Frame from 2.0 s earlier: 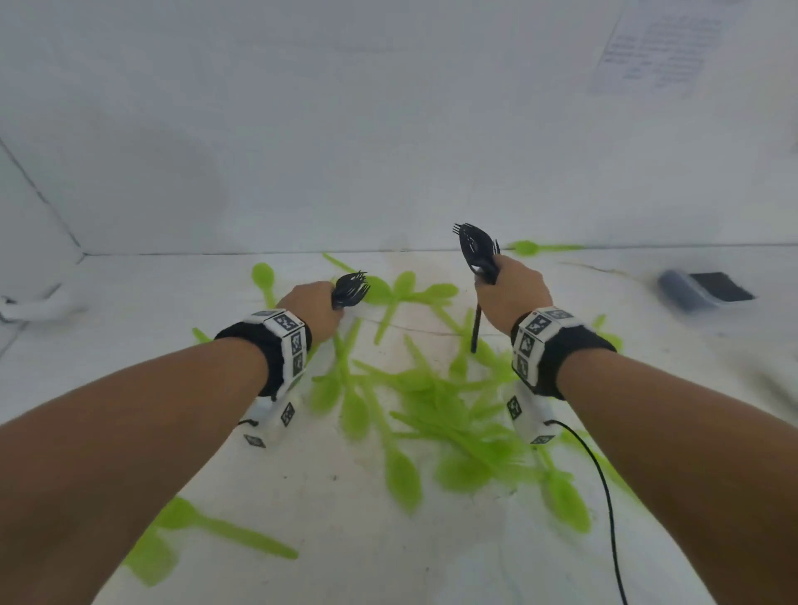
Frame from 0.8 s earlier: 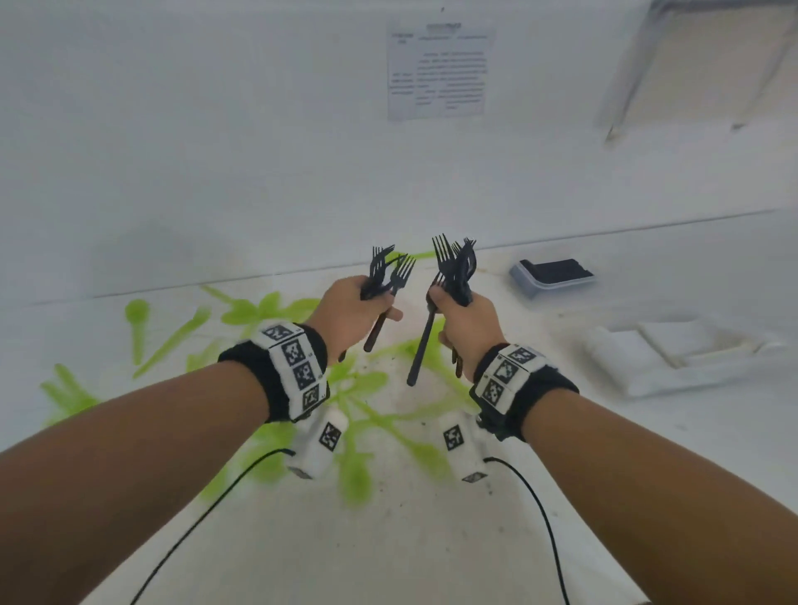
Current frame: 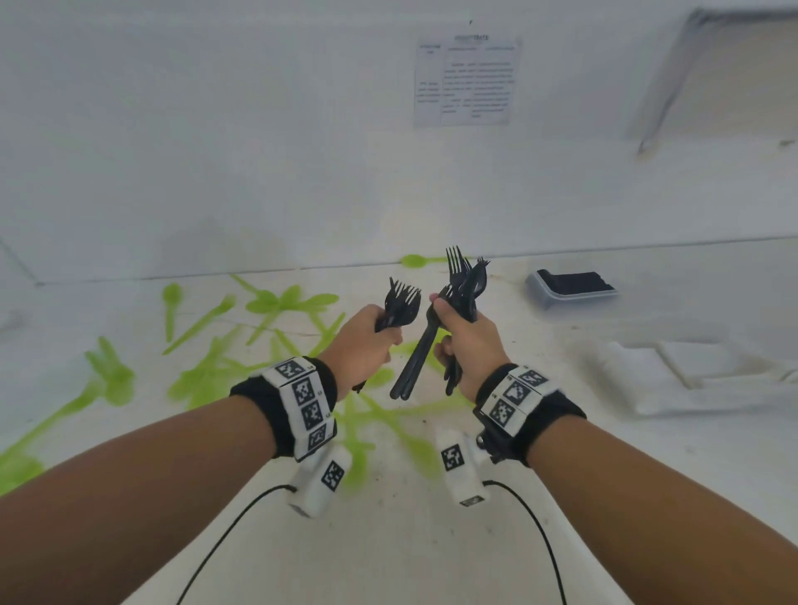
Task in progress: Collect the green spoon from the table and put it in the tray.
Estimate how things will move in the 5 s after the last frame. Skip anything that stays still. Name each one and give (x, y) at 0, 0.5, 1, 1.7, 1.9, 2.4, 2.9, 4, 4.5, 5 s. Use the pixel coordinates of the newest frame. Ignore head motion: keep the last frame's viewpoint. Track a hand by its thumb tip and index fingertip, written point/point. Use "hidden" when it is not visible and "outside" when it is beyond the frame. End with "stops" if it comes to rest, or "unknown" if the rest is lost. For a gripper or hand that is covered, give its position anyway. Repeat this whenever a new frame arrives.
bunch of black plastic forks: (395, 312) (365, 321) (368, 352) (352, 349) (352, 321) (331, 338) (328, 305) (349, 343) (369, 357) (356, 350)
bunch of black plastic forks: (454, 306) (425, 313) (427, 314) (416, 324) (414, 323) (403, 321) (440, 321) (438, 314) (402, 316) (388, 328)
left hand: (399, 331)/(396, 327) (385, 326)/(385, 327) (391, 325)/(405, 336) (383, 318)/(393, 335) (370, 321)/(370, 320) (358, 320)/(363, 333) (343, 298)/(338, 310) (356, 322)/(373, 315) (379, 340)/(395, 322) (370, 309)/(367, 310)
right hand: (437, 301)/(432, 305) (406, 310)/(402, 320) (410, 304)/(400, 311) (401, 303)/(386, 315) (399, 307)/(396, 319) (386, 305)/(382, 319) (426, 309)/(426, 317) (403, 307)/(411, 302) (379, 330)/(369, 312) (366, 331)/(363, 338)

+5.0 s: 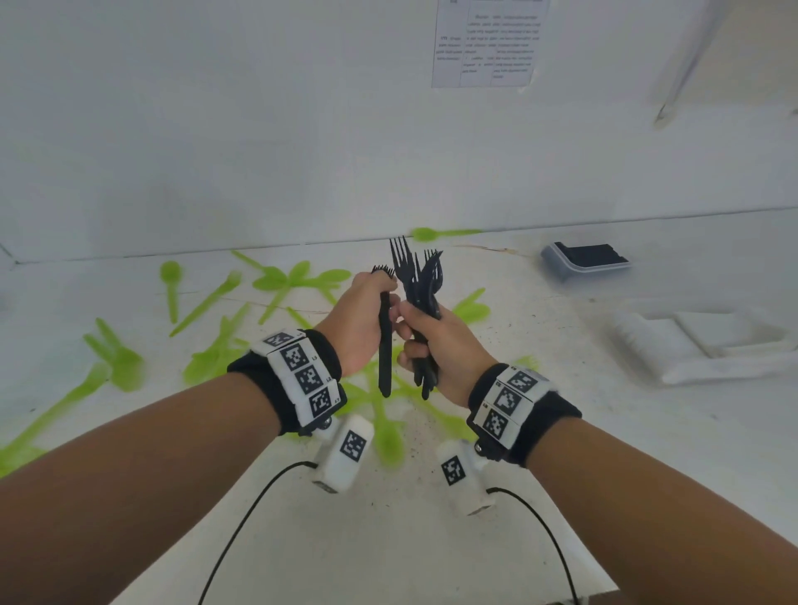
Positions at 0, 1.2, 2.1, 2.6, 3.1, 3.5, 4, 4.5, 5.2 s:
bunch of black plastic forks: (385, 327) (385, 326) (371, 323) (370, 319) (372, 319) stops
bunch of black plastic forks: (421, 303) (402, 282) (398, 318) (401, 315) (401, 307) (418, 285) (387, 294) (391, 287) (399, 282)
left hand: (401, 283)/(394, 285) (390, 262)/(383, 271) (376, 285)/(370, 279) (382, 280)/(376, 272) (382, 284)/(378, 277) (377, 278)/(377, 276) (373, 268)/(368, 267) (372, 269)/(377, 269) (376, 282)/(376, 274)
right hand: (399, 307)/(394, 314) (387, 292)/(381, 305) (385, 302)/(376, 295) (400, 290)/(393, 302) (409, 280)/(399, 296) (404, 284)/(401, 290) (381, 294)/(369, 303) (382, 289)/(367, 293) (386, 283)/(372, 288)

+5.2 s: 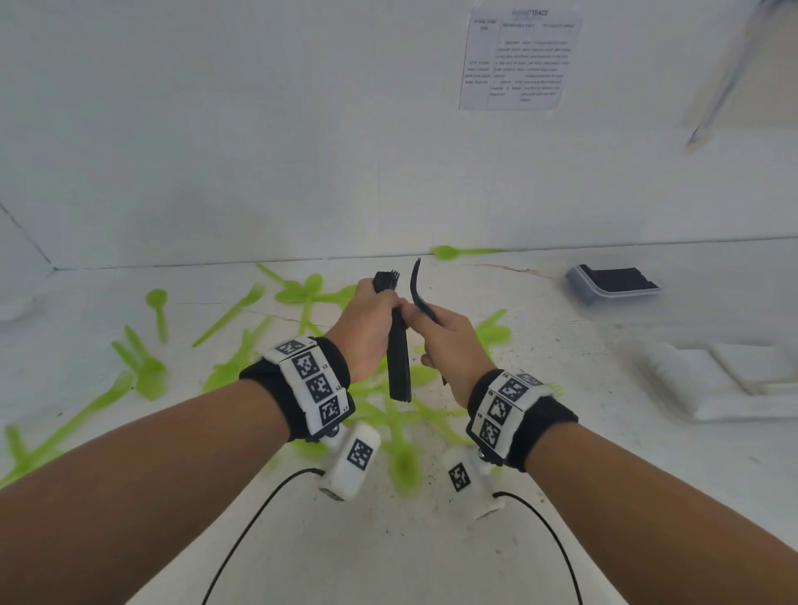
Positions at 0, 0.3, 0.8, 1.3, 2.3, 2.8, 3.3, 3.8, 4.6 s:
bunch of black plastic forks: (397, 337) (393, 335) (377, 321) (395, 309) (600, 279) (626, 266) (593, 280) (579, 294) (573, 295)
left hand: (398, 302)/(397, 294) (393, 292)/(389, 288) (373, 274)/(362, 275) (375, 300)/(377, 282) (628, 286)/(636, 268) (669, 268)/(674, 250) (617, 284)/(591, 250) (607, 297)/(591, 277) (606, 293)/(587, 271)
right hand: (408, 304)/(394, 308) (427, 299)/(410, 283) (390, 308)/(399, 287) (410, 320)/(409, 316) (685, 287)/(663, 273) (700, 267)/(684, 263) (670, 266)/(662, 262) (655, 290)/(637, 287) (646, 284)/(647, 290)

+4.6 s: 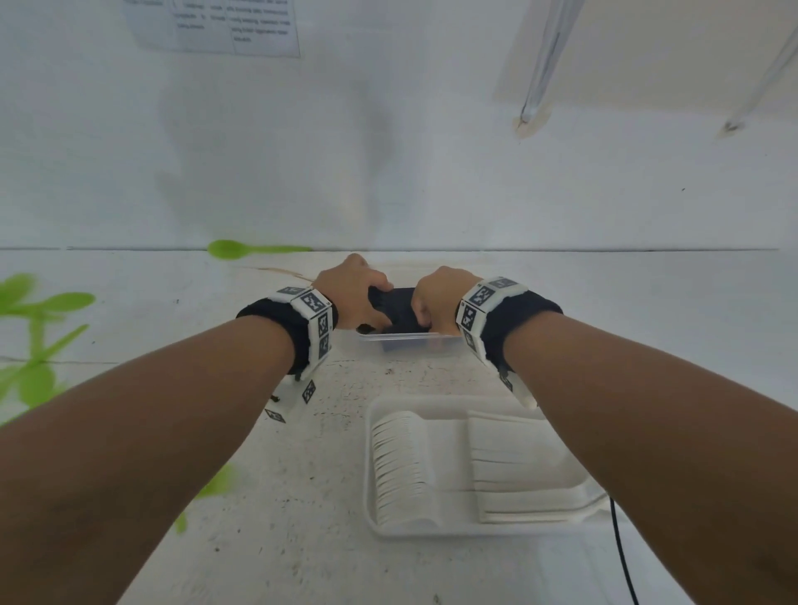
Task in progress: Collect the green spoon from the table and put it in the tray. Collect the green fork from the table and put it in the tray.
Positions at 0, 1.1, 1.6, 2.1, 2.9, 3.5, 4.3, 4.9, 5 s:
bunch of black plastic forks: (394, 309) (387, 309) (399, 304) (411, 298) stops
green plastic spoons: (247, 250) (247, 250) (247, 250) (247, 250) (233, 250) (239, 336) (155, 368) (100, 366) (117, 373)
green plastic spoons: hidden hidden hidden hidden hidden (35, 575) (35, 575) (61, 592) (67, 590)
left hand: (392, 322)/(389, 288) (332, 270)/(313, 251) (192, 331)/(175, 313) (143, 309)/(142, 302) (177, 314)/(179, 316) (154, 383)/(165, 374) outside outside/(48, 546) (16, 572)/(52, 546)
right hand: (435, 317)/(429, 326) (360, 292)/(373, 284) (239, 290)/(268, 258) (220, 288)/(243, 258) (249, 262)/(256, 258) (241, 355)/(257, 356) (147, 410)/(173, 392) (93, 399)/(125, 399) (109, 405)/(143, 405)

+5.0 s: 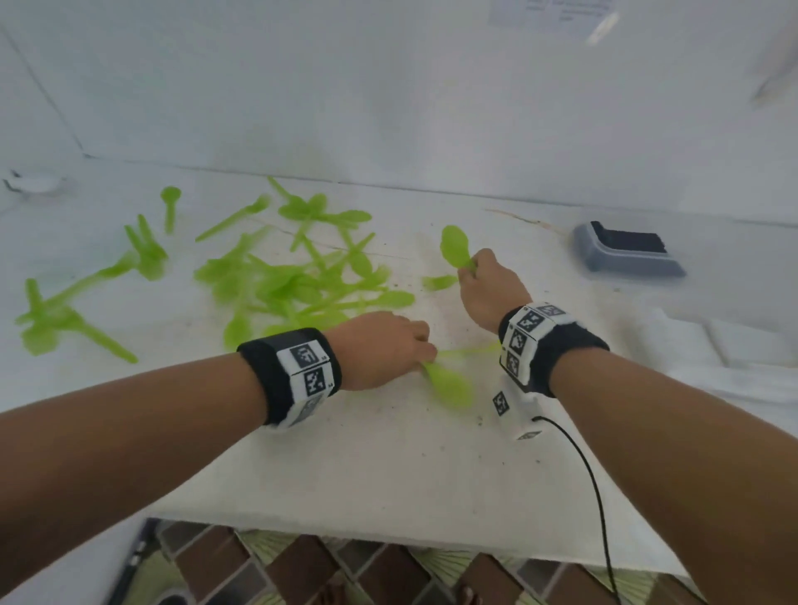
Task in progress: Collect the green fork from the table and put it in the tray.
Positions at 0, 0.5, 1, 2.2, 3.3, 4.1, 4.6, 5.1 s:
green plastic spoons: (458, 251) (432, 276) (444, 277) (348, 269) (348, 279) (365, 254) (329, 242) (237, 295)
green plastic spoons: (444, 380) (369, 298) (402, 291) (250, 231) (265, 284) (262, 262) (204, 259) (154, 305)
left hand: (414, 362)/(421, 357) (343, 299)/(321, 306) (382, 286)/(368, 289) (251, 252)/(243, 265) (270, 317)/(252, 311) (264, 283)/(239, 290) (210, 283)/(199, 280) (141, 317)/(131, 326)
right hand: (465, 267)/(474, 275) (430, 293)/(447, 288) (442, 298)/(455, 300) (352, 288)/(377, 299) (352, 315)/(367, 320) (358, 270)/(363, 289) (327, 257)/(343, 270) (254, 305)/(236, 287)

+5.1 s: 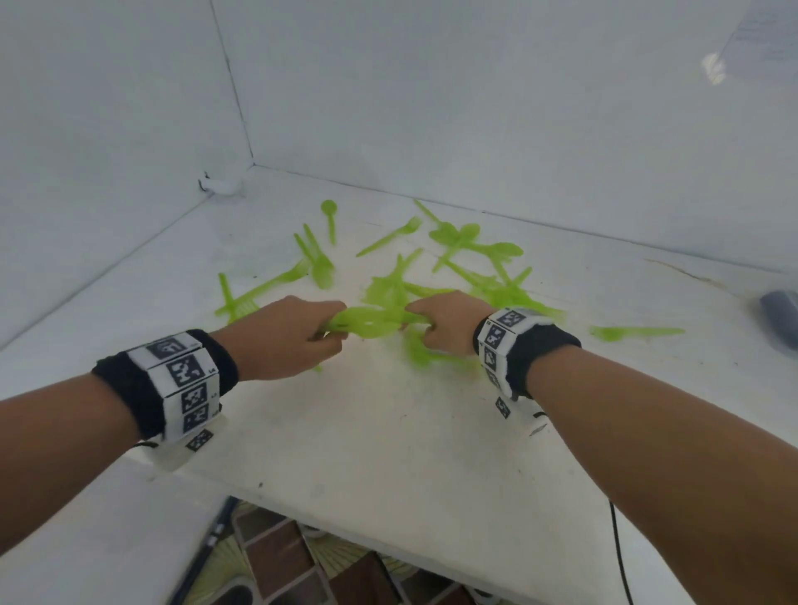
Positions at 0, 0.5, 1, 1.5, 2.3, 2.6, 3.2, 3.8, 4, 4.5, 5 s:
green plastic spoons: (405, 318) (425, 236) (516, 264) (506, 270) (507, 251) (488, 255) (574, 300) (639, 303) (743, 323) outside (782, 324)
green plastic spoons: (358, 323) (369, 323) (473, 300) (400, 213) (386, 220) (441, 229) (464, 299) (587, 282) (655, 294) (772, 326) (754, 305)
left hand: (342, 333)/(332, 339) (358, 336)/(343, 336) (456, 317)/(434, 309) (412, 241)/(408, 246) (390, 248)/(390, 244) (467, 267)/(446, 276) (453, 331)/(438, 333) (598, 336)/(592, 327) (666, 327)/(653, 331) (764, 348)/(754, 361) (741, 338)/(742, 340)
right hand: (429, 332)/(405, 309) (425, 254)/(438, 270) (516, 293)/(524, 301) (498, 288)/(509, 294) (488, 263)/(495, 280) (462, 292)/(466, 303) (557, 325)/(555, 336) (610, 307)/(598, 320) (713, 319)/(703, 334) (797, 348)/(781, 353) (745, 324)/(726, 330)

